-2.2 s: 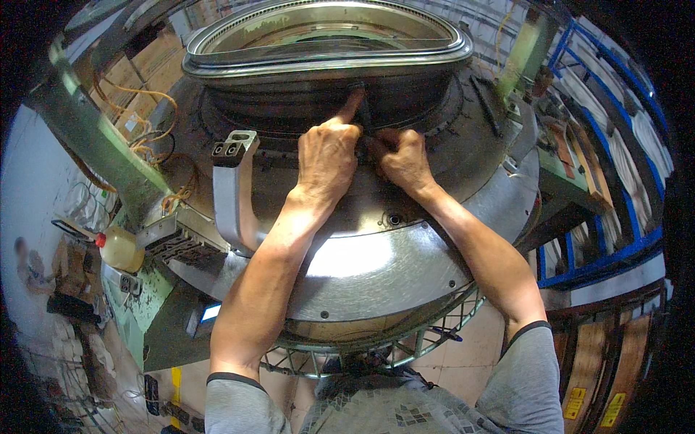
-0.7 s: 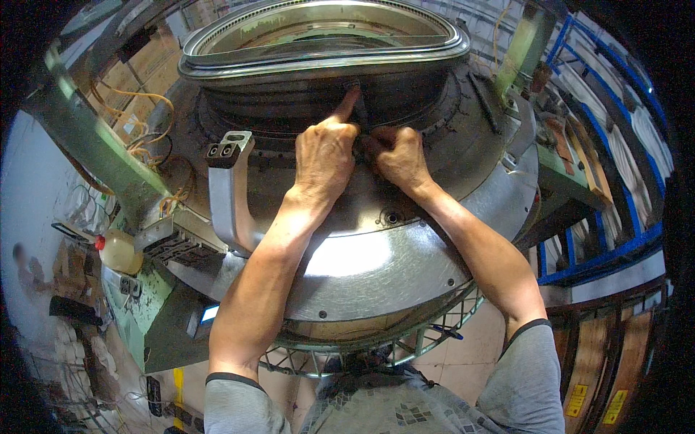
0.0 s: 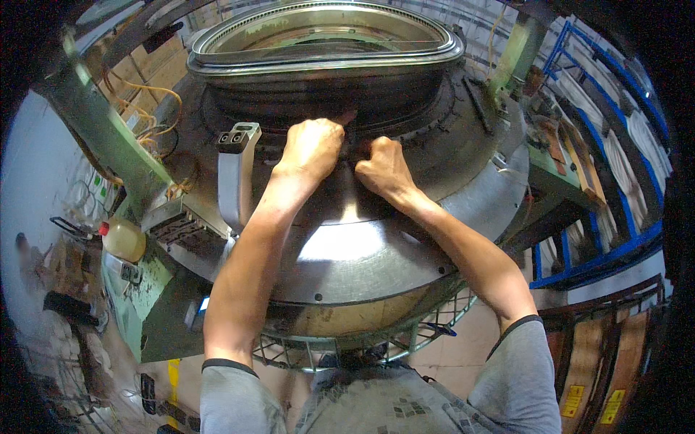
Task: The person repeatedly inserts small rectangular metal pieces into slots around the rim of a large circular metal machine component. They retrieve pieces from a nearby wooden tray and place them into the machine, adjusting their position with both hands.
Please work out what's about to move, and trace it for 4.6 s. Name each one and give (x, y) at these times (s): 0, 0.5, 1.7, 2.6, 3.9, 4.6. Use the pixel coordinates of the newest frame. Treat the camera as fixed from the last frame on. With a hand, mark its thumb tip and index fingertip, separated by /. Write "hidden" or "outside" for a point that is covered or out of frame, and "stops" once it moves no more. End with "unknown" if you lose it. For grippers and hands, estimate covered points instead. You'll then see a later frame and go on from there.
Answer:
narrow dark metal piece: (351, 132) (348, 106) hidden (358, 113) (362, 112) (368, 108)
left hand: (327, 139)/(328, 142) (322, 123)/(324, 123) (317, 115)/(320, 98) (365, 125)/(362, 114) (369, 120)/(366, 110) (345, 125)/(356, 121)
right hand: (363, 161)/(370, 163) (344, 111)/(351, 116) (354, 108)/(343, 101) (368, 155)/(368, 157) (366, 149)/(365, 154) (377, 143)/(369, 138)

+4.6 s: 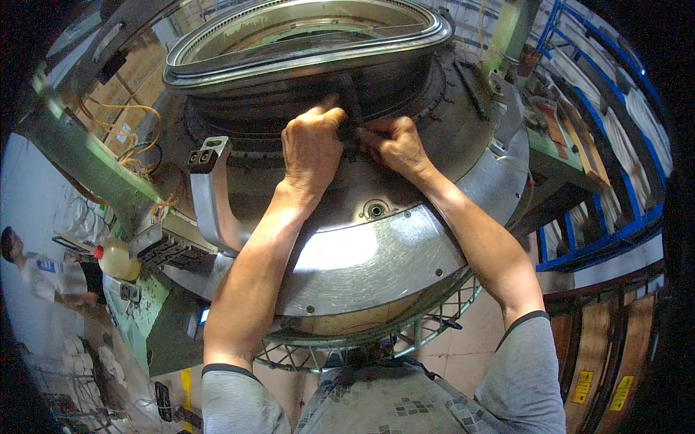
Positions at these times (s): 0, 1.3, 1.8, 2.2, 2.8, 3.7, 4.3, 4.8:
left hand: (327, 124)/(338, 118) (331, 131)/(338, 128) stops

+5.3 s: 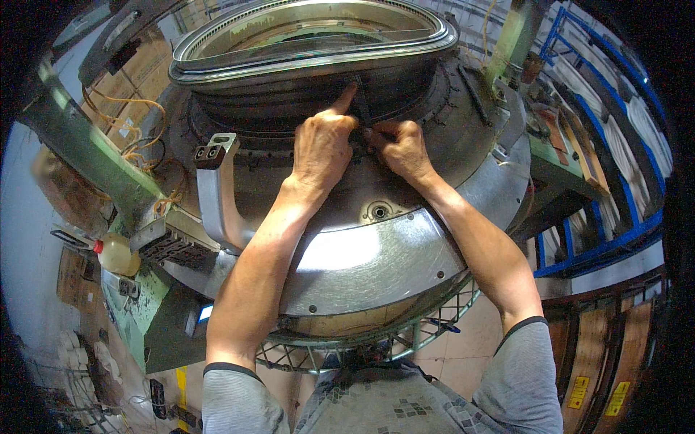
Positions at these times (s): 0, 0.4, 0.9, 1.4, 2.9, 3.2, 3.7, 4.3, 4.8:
left hand: (337, 136)/(347, 132) (337, 136)/(350, 129) (339, 134)/(345, 132) (339, 133)/(347, 132) (340, 130)/(345, 132) (339, 132)/(345, 133) (325, 128)/(326, 133) (322, 108)/(320, 112) (317, 108)/(312, 113)
right hand: (366, 132)/(368, 136) (368, 133)/(368, 134) (370, 133)/(369, 134) (369, 131)/(369, 135) (375, 136)/(372, 134) (368, 131)/(370, 131) (366, 141)/(368, 141) (350, 113)/(357, 115) (340, 105)/(370, 103)

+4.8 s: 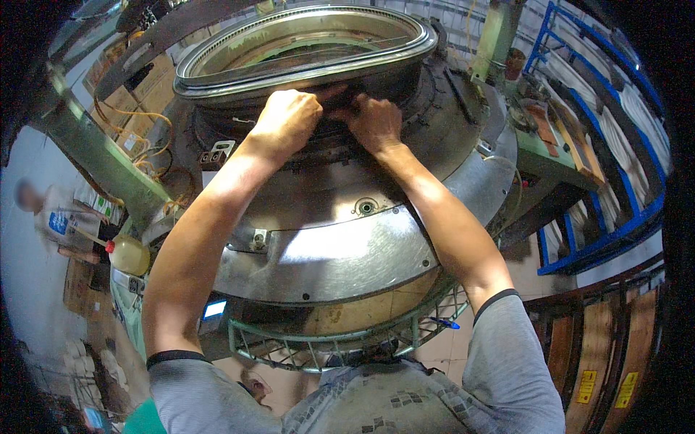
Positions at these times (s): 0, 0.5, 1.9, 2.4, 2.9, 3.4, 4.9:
narrow dark metal piece: hidden hidden (342, 115) (357, 109) stops
left hand: (307, 117)/(303, 121) (311, 117)/(301, 123) (347, 121)/(345, 114) (346, 147)/(353, 124) (350, 151)/(355, 126) (347, 141)/(358, 124) (350, 148)/(358, 127)
right hand: (329, 113)/(358, 109) (332, 111)/(349, 114) (355, 148)/(359, 155) (372, 140)/(368, 137) (367, 135)/(365, 132) (370, 137)/(367, 134) (369, 136)/(371, 137)

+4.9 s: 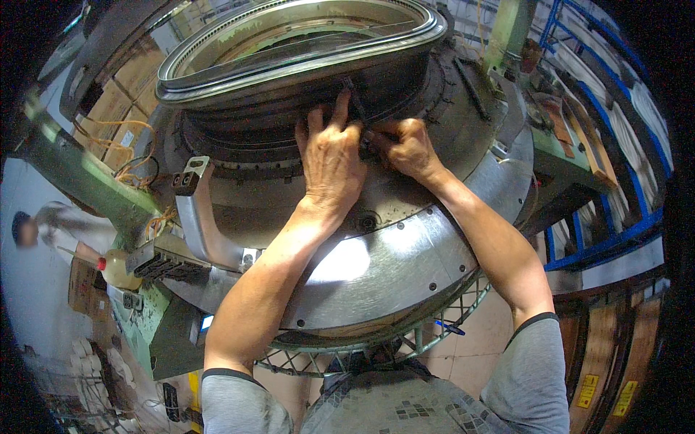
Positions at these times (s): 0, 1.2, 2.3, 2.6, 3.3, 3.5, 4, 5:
left hand: (349, 151)/(357, 127) (351, 154)/(358, 131) (349, 153)/(357, 134) (348, 153)/(354, 134) (349, 151)/(355, 138) (341, 149)/(353, 136) (336, 148)/(347, 138) (340, 152)/(347, 137)

